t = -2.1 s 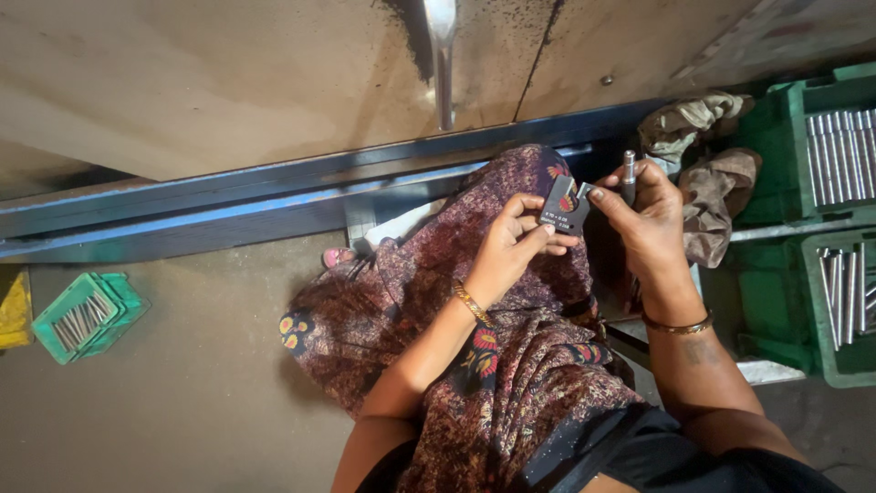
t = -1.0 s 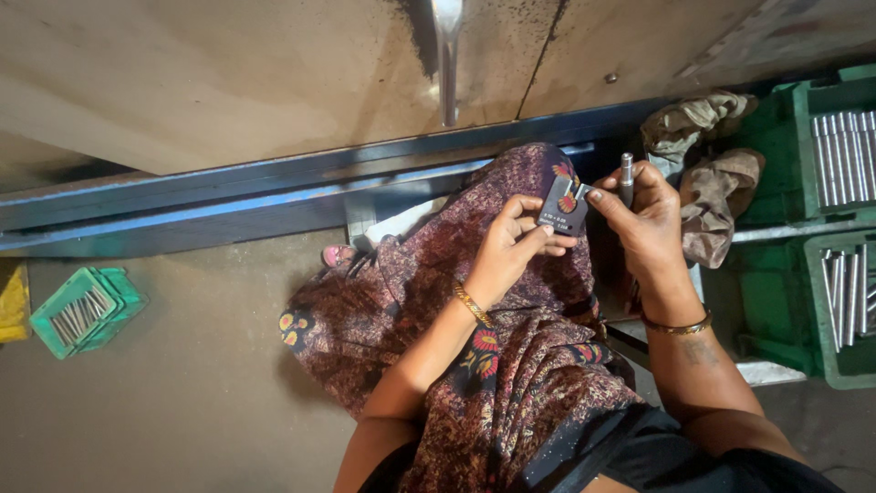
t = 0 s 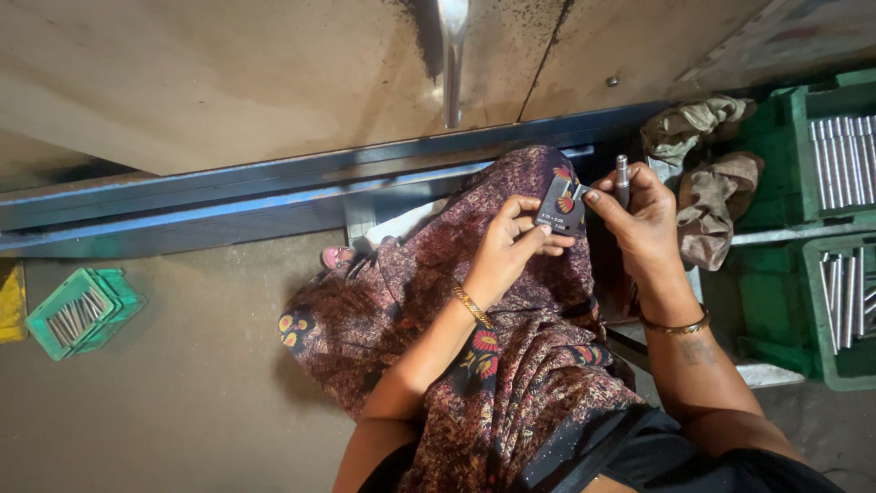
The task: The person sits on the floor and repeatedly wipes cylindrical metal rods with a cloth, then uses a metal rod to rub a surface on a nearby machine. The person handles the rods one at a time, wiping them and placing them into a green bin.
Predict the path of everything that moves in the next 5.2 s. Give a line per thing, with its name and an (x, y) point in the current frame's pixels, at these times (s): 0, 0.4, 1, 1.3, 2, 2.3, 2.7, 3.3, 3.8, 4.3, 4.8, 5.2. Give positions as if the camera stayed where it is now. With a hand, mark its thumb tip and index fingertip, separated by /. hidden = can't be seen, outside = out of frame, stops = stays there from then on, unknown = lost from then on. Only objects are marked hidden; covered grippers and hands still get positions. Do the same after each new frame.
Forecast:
black snap gauge: (563, 208) (562, 208) (564, 210) (563, 209) (561, 211) (562, 211) (562, 214) (567, 214) (641, 230) (696, 295) (718, 298) (718, 298)
steel rod with machined tip: (623, 185) (622, 184) (621, 185) (622, 185) (618, 185) (618, 185) (616, 185) (614, 183) (672, 206) (684, 275) (714, 245) outside
left hand: (544, 225)/(545, 210) (543, 224)/(544, 209) (543, 225)/(546, 210) (544, 225)/(547, 211) (543, 226)/(545, 210) (544, 226)/(546, 210) (546, 226)/(546, 211) (556, 239)/(549, 218) (558, 245)/(564, 223) (580, 264)/(584, 244) (582, 263)/(585, 245) (578, 251)/(579, 236)
right hand: (590, 195)/(607, 190) (590, 194)/(607, 190) (590, 195)/(606, 191) (589, 195)/(606, 190) (588, 195)/(601, 188) (589, 196)/(603, 189) (587, 193)/(601, 188) (587, 192)/(600, 185) (646, 225)/(658, 217) (693, 291)/(693, 276) (705, 256)/(708, 252) outside

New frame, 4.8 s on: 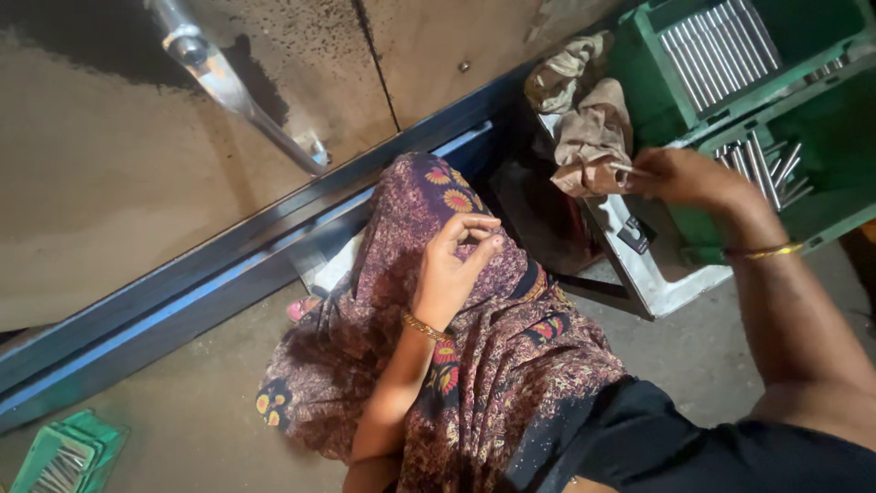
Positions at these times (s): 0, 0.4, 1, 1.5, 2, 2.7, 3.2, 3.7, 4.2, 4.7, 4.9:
steel rod with machined tip: (632, 170) outside hidden hidden hidden hidden hidden hidden hidden hidden hidden
beige wiping cloth: (595, 141) (595, 141) (595, 141) (595, 141) (586, 144) (549, 158) (533, 214) (526, 209) (445, 210) (336, 267) (271, 278)
plain steel rod: hidden hidden hidden hidden hidden hidden hidden hidden (657, 60) (311, 226) (359, 262)
left hand: (498, 242)/(495, 224) (490, 232)/(486, 217) (485, 221)/(487, 208) (491, 224)/(495, 213) (493, 225)/(499, 213) (533, 259)/(491, 171) (535, 246)/(506, 173) (532, 247)/(501, 168) (462, 230)/(437, 151) (331, 225)/(352, 221) (262, 237)/(270, 232)
right hand: (626, 184)/(631, 179) (733, 1)/outside (718, 35)/(726, 15) (708, 54)/(688, 17) (592, 103)/(598, 60) (548, 157)/(545, 162) (753, 109)/(765, 109) (726, 192)/(741, 198) (737, 126)/(740, 111) (394, 261)/(377, 246) (393, 261)/(411, 266)

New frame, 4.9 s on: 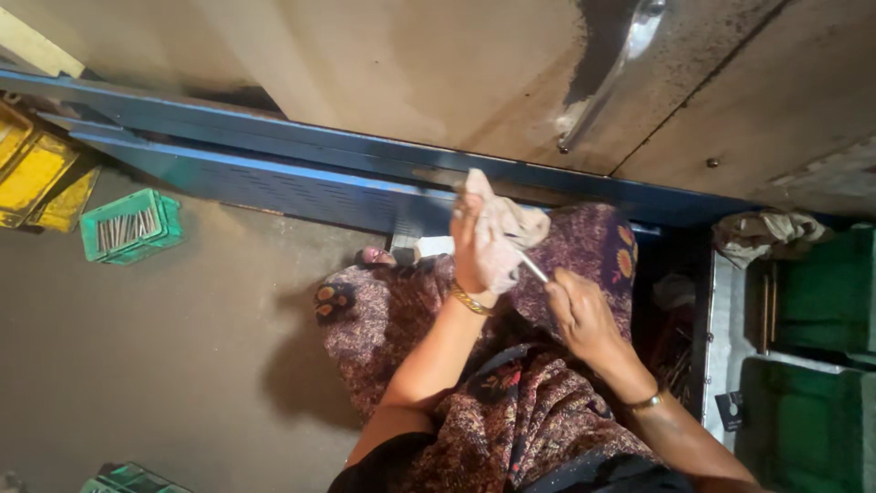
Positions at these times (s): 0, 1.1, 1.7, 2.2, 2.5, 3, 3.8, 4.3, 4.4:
beige wiping cloth: (500, 233) (611, 300) (630, 278) (752, 333) outside outside outside stops
plain steel rod: (531, 267) (640, 247) (771, 237) hidden hidden hidden hidden (665, 231) (660, 231)
left hand: (481, 196)/(484, 196) (626, 292)/(609, 235) (628, 268)/(605, 218) (685, 313)/(671, 242) (698, 337)/(706, 297) (692, 343)/(706, 334) (680, 330)/(693, 302) (623, 285)/(632, 252) (621, 285)/(635, 264)
right hand: (556, 285)/(562, 299) (626, 252)/(605, 244) (724, 270)/(730, 235) (786, 302)/(798, 291) outside outside (863, 279)/outside (693, 200)/(708, 158) (685, 203)/(699, 162)

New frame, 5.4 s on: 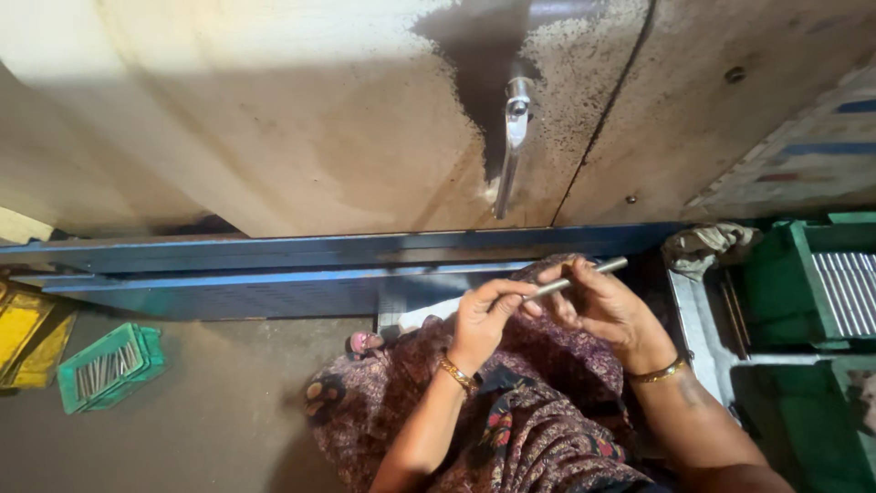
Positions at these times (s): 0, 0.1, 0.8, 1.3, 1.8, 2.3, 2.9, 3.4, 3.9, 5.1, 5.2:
plain steel rod: (572, 279) (577, 272) (683, 18) outside outside outside outside outside outside (643, 20) (645, 27)
sliding machine door with metal handle: (349, 103) (349, 103) (349, 103) (349, 103) (349, 103) (349, 103) (349, 103) (349, 103) (349, 103) (369, 94) (354, 92)
left hand: (519, 294)/(532, 289) (513, 285)/(527, 279) (559, 148)/(555, 109) outside outside outside outside outside outside (485, 141)/(531, 86) (477, 148)/(519, 95)
right hand: (581, 261)/(549, 275) (586, 252)/(548, 268) outside outside outside outside outside outside outside outside outside

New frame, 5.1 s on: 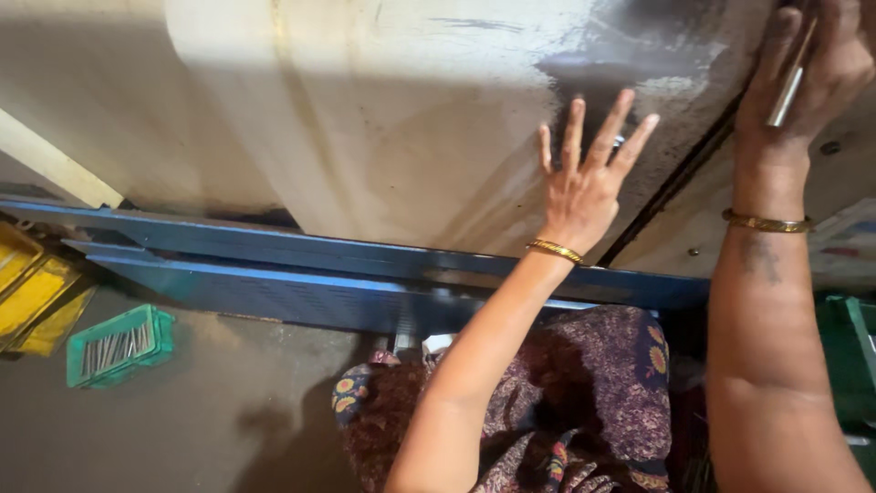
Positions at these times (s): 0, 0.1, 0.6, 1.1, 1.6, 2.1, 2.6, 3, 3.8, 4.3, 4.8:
plain steel rod: (794, 75) (792, 81) (778, 111) (799, 131) (585, 80) (540, 33) (566, 23) (567, 16) (541, 4) (543, 9) (540, 11)
sliding machine door with metal handle: (458, 110) (445, 106) (357, 118) (275, 124) (252, 121) (247, 136) (243, 132) (242, 130) (251, 144) (244, 149) (242, 144)
steel rod with machined tip: hidden hidden hidden hidden (525, 22) (516, 13) (542, 48) (532, 49) (524, 39) (523, 46) (521, 48)
left hand: (585, 166)/(653, 121) (575, 171)/(639, 127) (500, 174)/(528, 153) (406, 186)/(388, 147) (368, 185)/(365, 169) (357, 187)/(353, 177) stops
right hand: (793, 24)/outside (790, 26)/outside (781, 84)/(786, 49) (781, 100)/(779, 76) (569, 38)/(550, 26) (532, 9)/(514, 1) (617, 10)/(569, 15) outside/(560, 9) (500, 42)/(565, 12) stops

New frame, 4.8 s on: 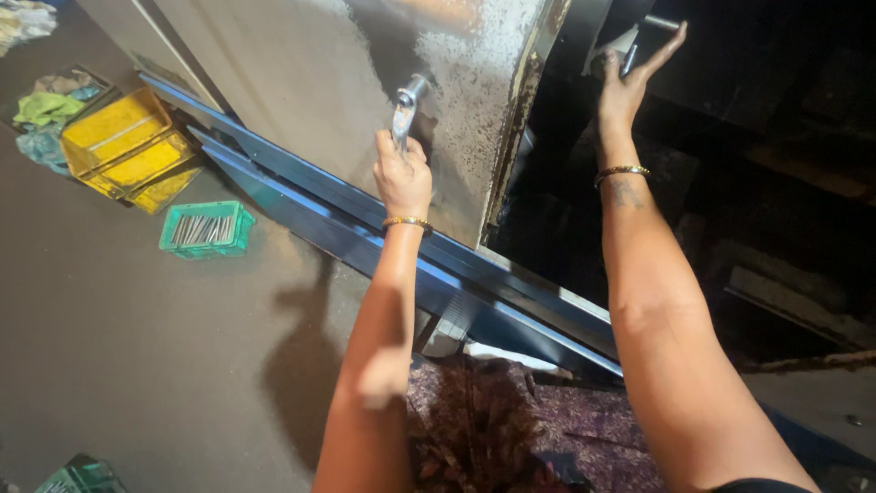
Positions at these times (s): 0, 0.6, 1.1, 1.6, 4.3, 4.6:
sliding machine door with metal handle: (328, 89) (327, 89) (326, 85) (330, 87) (451, 114) (473, 120)
left hand: (405, 152)/(402, 139) (402, 152)/(399, 139) (402, 150)/(400, 138) (404, 150)/(401, 137) (526, 186)/(530, 165) (568, 200)/(572, 188)
right hand: (603, 50)/(689, 31) (598, 50)/(685, 29) (596, 53)/(681, 30) (594, 58)/(677, 37) outside outside

